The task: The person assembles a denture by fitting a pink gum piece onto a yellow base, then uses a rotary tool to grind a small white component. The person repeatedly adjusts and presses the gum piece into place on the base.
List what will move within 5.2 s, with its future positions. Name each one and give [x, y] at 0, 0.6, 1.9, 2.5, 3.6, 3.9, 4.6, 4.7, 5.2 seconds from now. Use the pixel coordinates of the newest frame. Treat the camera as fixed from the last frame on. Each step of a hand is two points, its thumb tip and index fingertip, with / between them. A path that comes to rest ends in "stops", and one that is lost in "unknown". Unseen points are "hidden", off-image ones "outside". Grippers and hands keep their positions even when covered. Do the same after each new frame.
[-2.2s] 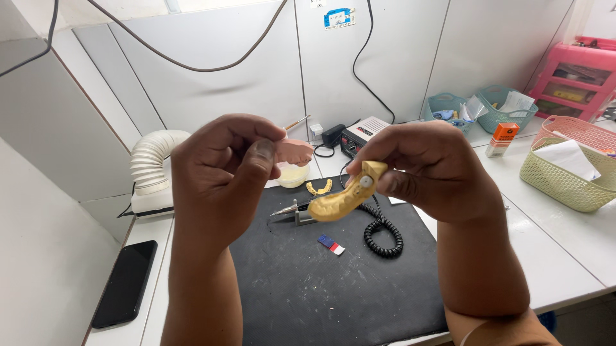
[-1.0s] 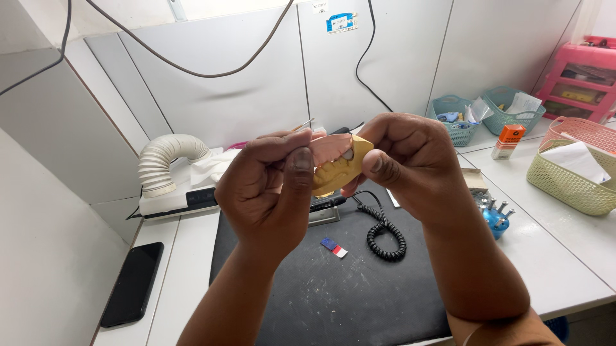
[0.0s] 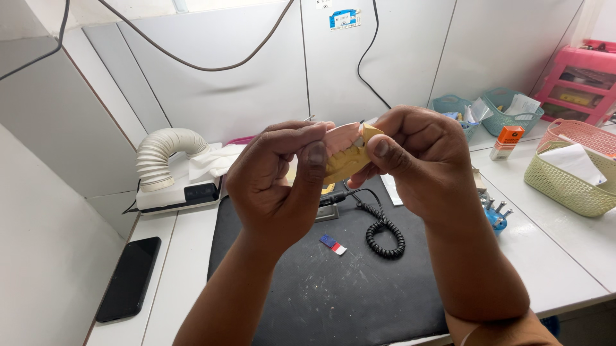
pink dental cast: [338, 139] [346, 140] [326, 185] [342, 217] [362, 218] [369, 225] [378, 228] stops
yellow dental cast base: [347, 161] [355, 163] [338, 207] [346, 236] [358, 241] [367, 250] [377, 252] stops
small white tooth crown: [359, 141] [371, 138] [359, 187] [369, 223] hidden hidden hidden hidden hidden
left hand: [317, 146]/[318, 134] [324, 153]/[329, 134] [349, 216]/[330, 170] [359, 260]/[352, 217] [381, 251]/[378, 198] [396, 251]/[388, 203] [403, 243]/[397, 204] [406, 247]/[398, 205] [403, 250]/[396, 207]
right hand: [380, 137]/[366, 144] [393, 131]/[379, 142] [355, 233]/[343, 168] [354, 257]/[353, 220] [360, 235]/[354, 192] [350, 234]/[344, 186] [345, 229]/[343, 190] [345, 230]/[343, 190] [348, 235]/[347, 196]

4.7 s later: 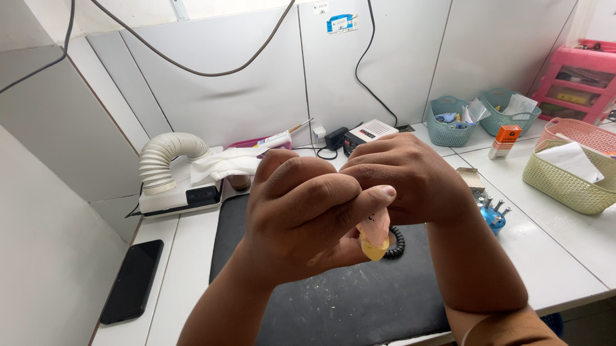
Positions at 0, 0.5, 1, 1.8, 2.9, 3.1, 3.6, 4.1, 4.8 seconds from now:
pink dental cast: [375, 226] [375, 230] [375, 229] [364, 222] [368, 213] [373, 215] [378, 222] [369, 225] [372, 250]
yellow dental cast base: [375, 249] [375, 253] [376, 253] [364, 246] [371, 232] [377, 233] [385, 246] [374, 241] [370, 266]
small white tooth crown: hidden hidden hidden hidden [399, 215] [403, 219] [410, 230] [397, 216] hidden
left hand: [402, 243]/[392, 202] [399, 245]/[391, 204] [399, 243]/[391, 205] [389, 250]/[382, 202] [375, 255]/[370, 205] [378, 258]/[374, 206] [393, 276]/[372, 209] [386, 251]/[376, 217] [398, 245]/[385, 234]
right hand: [344, 228]/[341, 189] [347, 233]/[345, 195] [346, 232]/[347, 196] [346, 226]/[347, 187] [375, 239]/[399, 198] [377, 242]/[403, 201] [393, 251]/[410, 216] [381, 242]/[377, 201] [375, 241]/[358, 205]

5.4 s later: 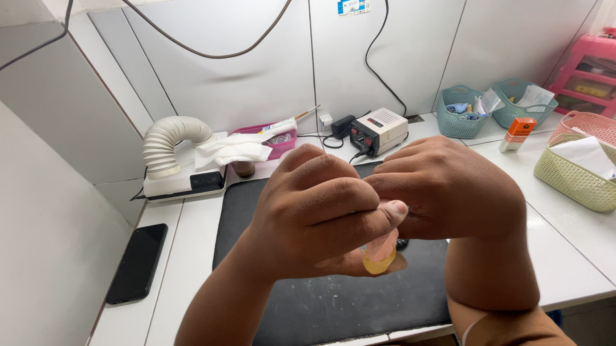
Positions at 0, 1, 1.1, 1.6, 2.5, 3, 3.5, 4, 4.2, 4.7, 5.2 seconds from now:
pink dental cast: [382, 245] [425, 245] [424, 245] [388, 227] [392, 240] [394, 248] [392, 237] [378, 214] [379, 220] [387, 222] [394, 224]
yellow dental cast base: [379, 264] [422, 264] [422, 265] [386, 248] [386, 258] [388, 264] [388, 259] [379, 234] [383, 238] [391, 241] [395, 244]
small white tooth crown: hidden hidden hidden hidden hidden hidden hidden [409, 214] [412, 224] [412, 237] [409, 240]
left hand: [404, 249]/[393, 227] [434, 249]/[429, 217] [433, 259]/[428, 220] [410, 273]/[407, 212] [415, 269]/[411, 230] [422, 270]/[420, 230] [419, 272]/[407, 222] [394, 257]/[385, 203] [389, 267]/[391, 209] [383, 259]/[382, 209] [383, 252]/[373, 222]
right hand: [376, 231]/[373, 200] [387, 228]/[381, 205] [386, 230]/[382, 208] [400, 236]/[398, 200] [394, 235]/[396, 201] [400, 234]/[398, 203] [395, 237]/[397, 207] [388, 245]/[404, 201] [388, 257]/[403, 210] [397, 288]/[424, 219] [386, 281]/[427, 225]

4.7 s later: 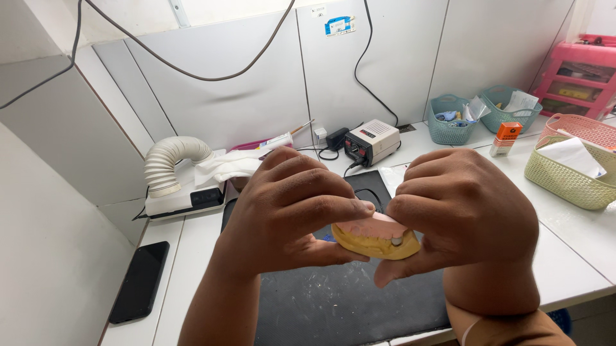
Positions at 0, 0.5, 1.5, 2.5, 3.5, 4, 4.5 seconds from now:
pink dental cast: [372, 228] [379, 230] [353, 159] [257, 147] hidden hidden hidden
yellow dental cast base: [376, 246] [381, 249] [396, 151] [449, 158] [296, 238] [309, 245] [303, 249]
small white tooth crown: [396, 241] [393, 245] hidden [475, 159] [309, 233] [322, 240] [322, 243]
left hand: [370, 264]/[365, 216] [370, 257]/[358, 229] [354, 181]/[328, 184] [273, 158]/[236, 148] [315, 289]/[295, 287] [309, 260]/[311, 242] [310, 257]/[307, 251]
right hand: [385, 291]/[407, 224] [374, 285]/[410, 230] [366, 172]/[364, 133] [445, 179]/[445, 141] [307, 252]/[304, 234] [319, 251]/[318, 238] [319, 253]/[315, 243]

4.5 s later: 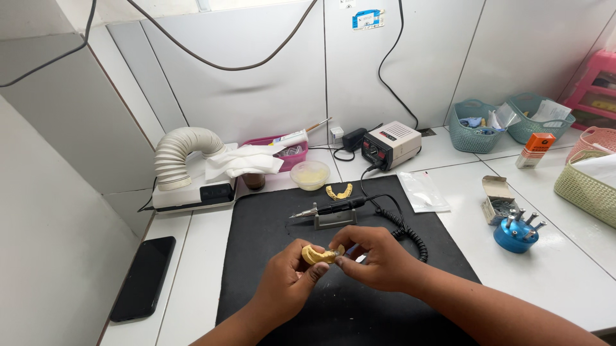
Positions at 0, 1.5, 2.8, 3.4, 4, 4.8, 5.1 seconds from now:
yellow dental cast base: [319, 256] [323, 280] [330, 259] stops
small white tooth crown: [340, 251] hidden [315, 255] [314, 254] [308, 263] [320, 276] [330, 283]
rotary handpiece with coiled cord: [332, 209] [332, 209] [328, 216] [352, 143] [378, 135] [370, 231] [365, 264]
left hand: [328, 265]/[323, 259] [328, 289]/[323, 271] [315, 257]/[317, 256] [313, 258]/[316, 258] [306, 266]/[314, 265] [322, 285]/[319, 272] [333, 294]/[327, 280]
right hand: [336, 261]/[333, 251] [338, 259]/[333, 251] [341, 228]/[331, 207] [347, 152]/[351, 146] [364, 147]/[372, 138] [363, 240]/[361, 241] [343, 285]/[367, 268]

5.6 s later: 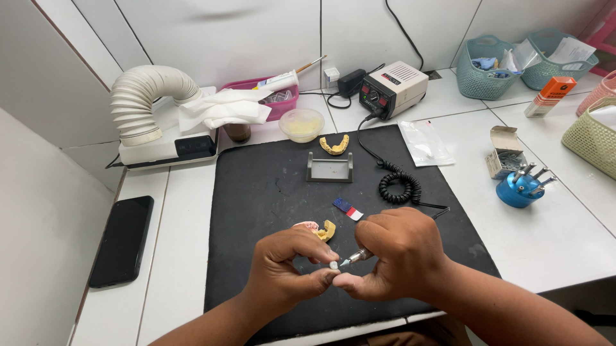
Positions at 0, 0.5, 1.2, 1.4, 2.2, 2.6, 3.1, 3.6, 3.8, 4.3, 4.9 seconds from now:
small white tooth crown: [334, 265] [334, 263] [334, 260] [334, 259] [333, 257] stops
left hand: [336, 276]/[329, 264] [335, 273]/[330, 265] [332, 271]/[329, 265] [331, 270]/[328, 264] [332, 268]/[325, 261] [331, 267]/[325, 260] [330, 262]/[333, 259] stops
right hand: [331, 278]/[377, 252] [330, 275]/[377, 250] [330, 271]/[377, 250] [329, 272]/[376, 249] [328, 269]/[375, 248] [327, 267]/[374, 247] stops

